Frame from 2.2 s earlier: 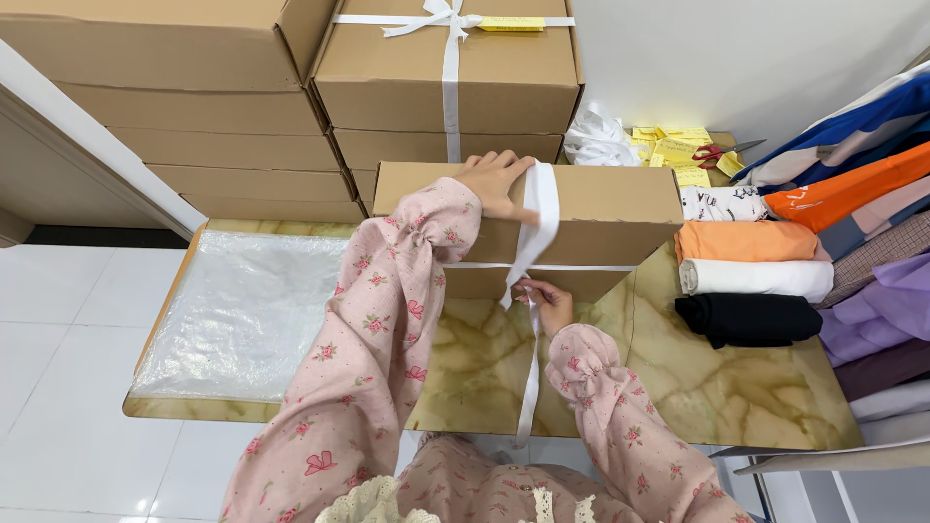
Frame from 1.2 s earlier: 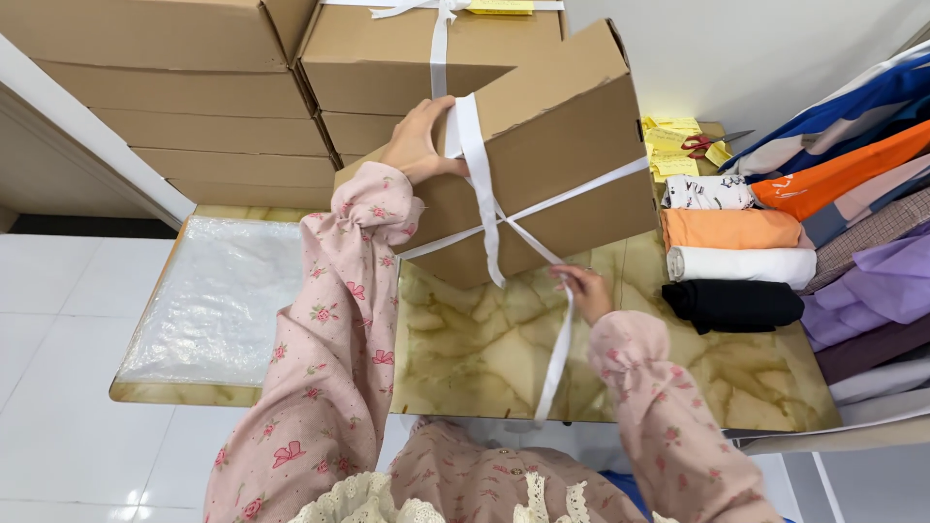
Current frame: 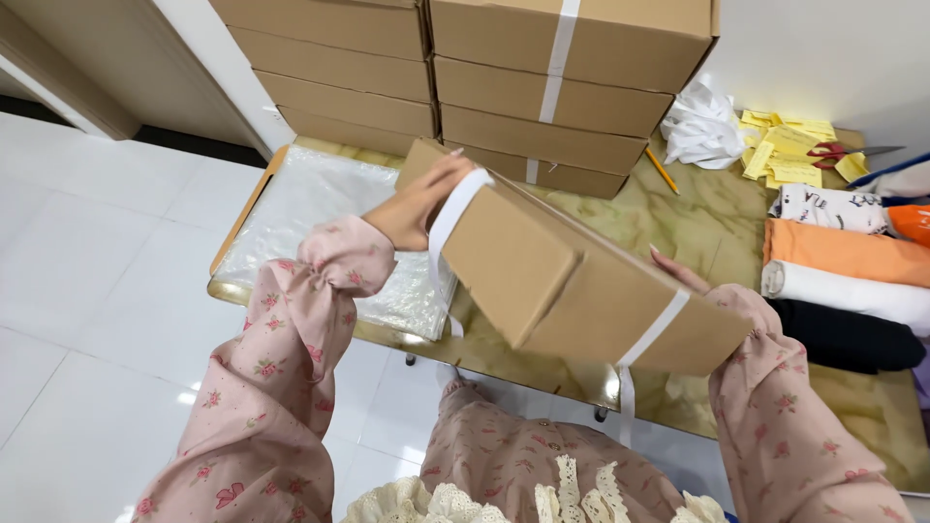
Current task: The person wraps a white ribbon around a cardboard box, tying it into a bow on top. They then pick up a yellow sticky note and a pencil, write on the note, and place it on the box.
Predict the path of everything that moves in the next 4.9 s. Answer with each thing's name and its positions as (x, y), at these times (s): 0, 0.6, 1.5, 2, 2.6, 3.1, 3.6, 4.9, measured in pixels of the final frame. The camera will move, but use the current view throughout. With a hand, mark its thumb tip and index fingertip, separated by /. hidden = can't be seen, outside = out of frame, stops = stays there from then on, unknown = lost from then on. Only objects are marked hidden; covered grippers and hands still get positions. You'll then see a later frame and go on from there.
brown cardboard box: (559, 269) (532, 300) (557, 291) (569, 292) (573, 292) (576, 291) (592, 286) (613, 265)
white ribbon: (453, 206) (557, 287) (567, 291) (560, 286) (560, 281) (567, 296) (594, 291) (612, 273)
left hand: (462, 250)/(483, 175) (449, 291)/(478, 280) (508, 346)/(525, 327) (520, 329)/(537, 320) (532, 315)/(536, 289) (563, 308)/(563, 309) (596, 294)/(598, 291) (624, 261)/(623, 249)
right hand: (618, 256)/(611, 249) (622, 231)/(615, 230) (612, 222)/(617, 211) (622, 236)/(628, 236) (611, 249)/(612, 253) (600, 263)/(599, 264) (595, 248)/(595, 248) (623, 276)/(610, 281)

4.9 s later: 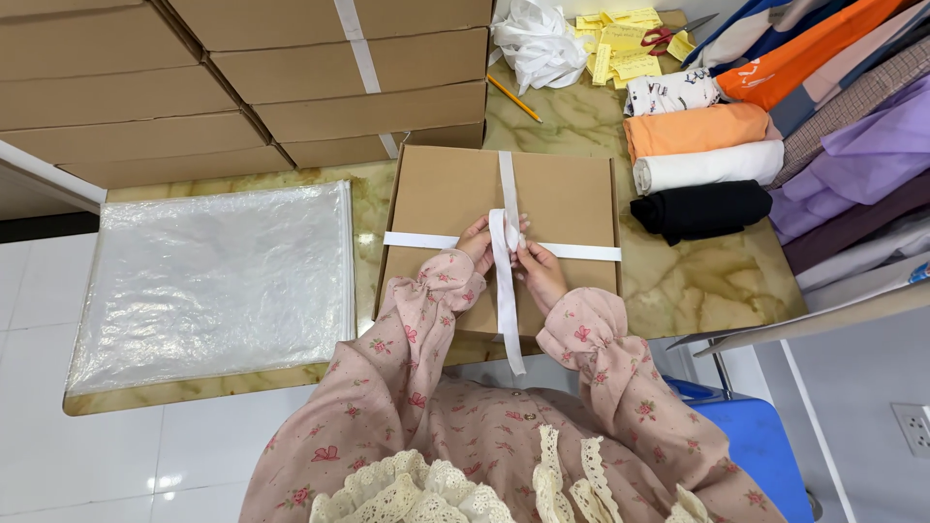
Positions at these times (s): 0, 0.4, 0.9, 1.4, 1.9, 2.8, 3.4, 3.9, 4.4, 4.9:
right hand: (518, 241)/(509, 249) (513, 271)/(507, 280) (513, 183)/(509, 190) (516, 161)/(518, 160) (521, 175)/(524, 174) (516, 238)/(519, 236) (507, 239)/(509, 238) (509, 247)/(509, 251) (498, 262)/(490, 248) (486, 252)/(479, 242)

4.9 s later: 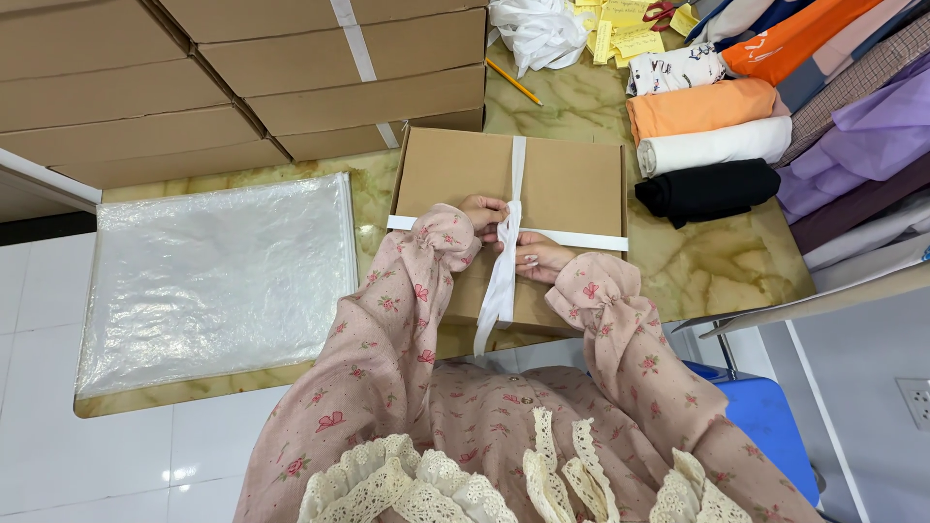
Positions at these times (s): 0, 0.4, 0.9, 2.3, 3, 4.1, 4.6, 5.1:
left hand: (512, 211)/(514, 214) (513, 211)/(514, 210) (522, 207)/(523, 204) (501, 227)/(491, 229) (490, 224)/(482, 230) (452, 211)/(450, 192) (506, 260)/(492, 269) (508, 266)/(512, 278)
right hand: (496, 253)/(488, 242) (533, 232)/(522, 223) (558, 209)/(554, 209) (534, 236)/(542, 239) (536, 244)/(543, 241) (535, 247)/(516, 248) stops

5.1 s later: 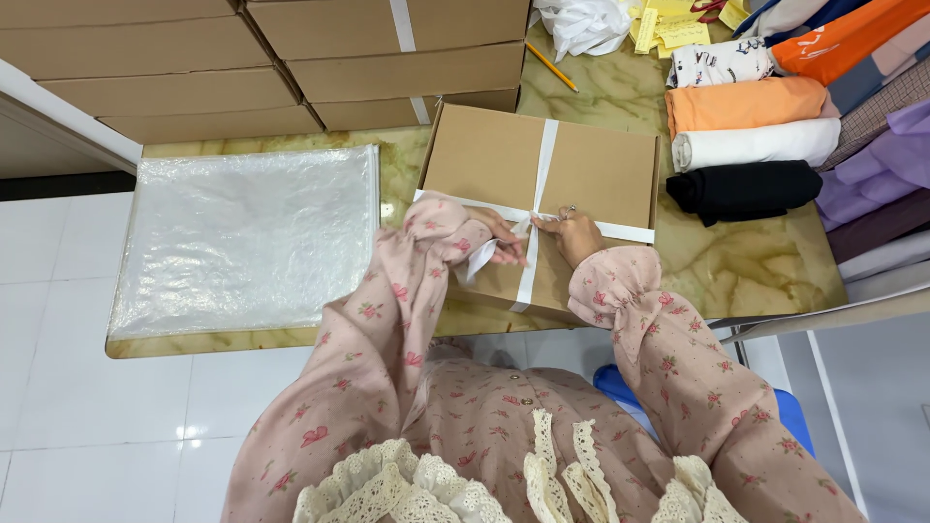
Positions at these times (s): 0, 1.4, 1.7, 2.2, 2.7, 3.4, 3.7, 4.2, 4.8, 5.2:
left hand: (521, 241)/(525, 254) (513, 226)/(509, 231) (525, 233)/(531, 240) (503, 298)/(496, 292) (520, 251)/(498, 243) (506, 205)/(499, 202) (508, 187)/(506, 192) (502, 180)/(501, 184) (528, 192)/(521, 181) (525, 210)/(517, 193)

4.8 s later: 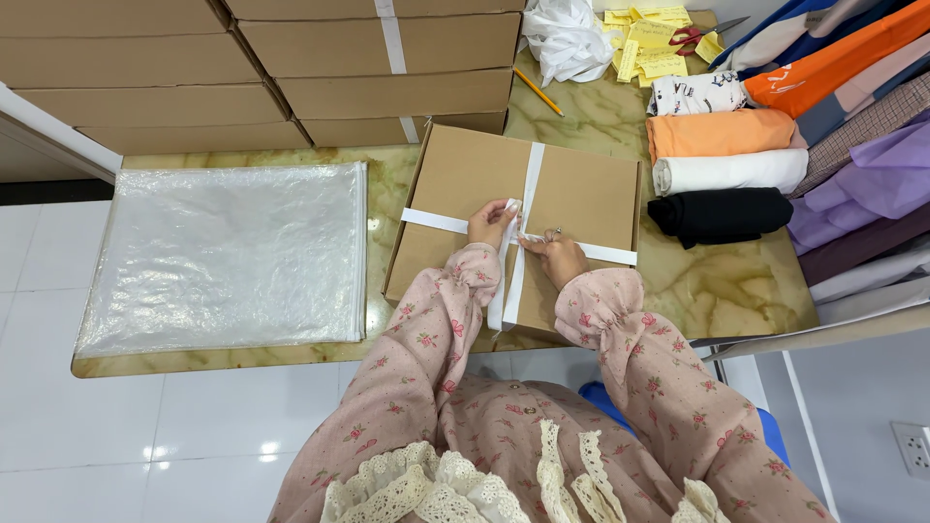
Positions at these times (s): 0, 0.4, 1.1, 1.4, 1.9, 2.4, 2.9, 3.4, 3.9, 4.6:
left hand: (521, 206)/(515, 196) (519, 224)/(511, 207) (518, 233)/(523, 223) (521, 228)/(520, 217) (522, 231)/(512, 207) (522, 232)/(518, 209) (523, 234)/(522, 208) (523, 237)/(529, 201) (524, 232)/(531, 216) (522, 240)/(534, 213)
right hand: (541, 249)/(519, 244) (545, 251)/(523, 245) (557, 231)/(563, 230) (553, 232)/(547, 253) (557, 215)/(553, 226) (538, 224)/(536, 215) (524, 228)/(527, 215) (519, 230)/(522, 218) (536, 213)/(525, 218) (525, 227)/(523, 220)

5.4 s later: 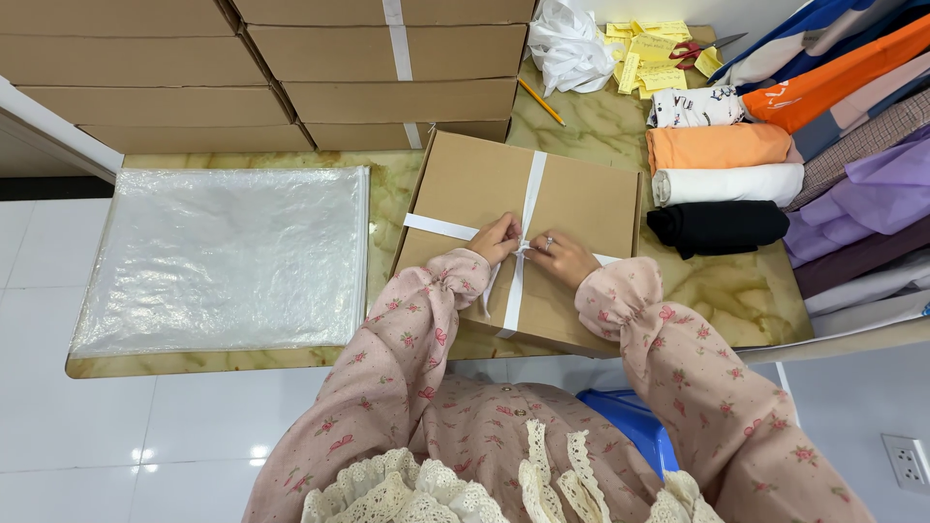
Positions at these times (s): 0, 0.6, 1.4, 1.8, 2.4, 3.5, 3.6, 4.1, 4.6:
left hand: (517, 243)/(520, 232) (516, 230)/(518, 219) (514, 234)/(519, 228) (494, 239)/(499, 236) (487, 243)/(496, 237) (493, 233)/(486, 225) (493, 234)/(483, 227) (489, 236)/(480, 230) (493, 235)/(490, 227)
right hand: (533, 253)/(528, 253) (526, 252)/(521, 249) (530, 249)/(521, 251) (542, 249)/(535, 255) (548, 242)/(553, 251) (552, 236)/(559, 244) (556, 238)/(561, 245) (560, 236)/(565, 243) (535, 267)/(548, 255)

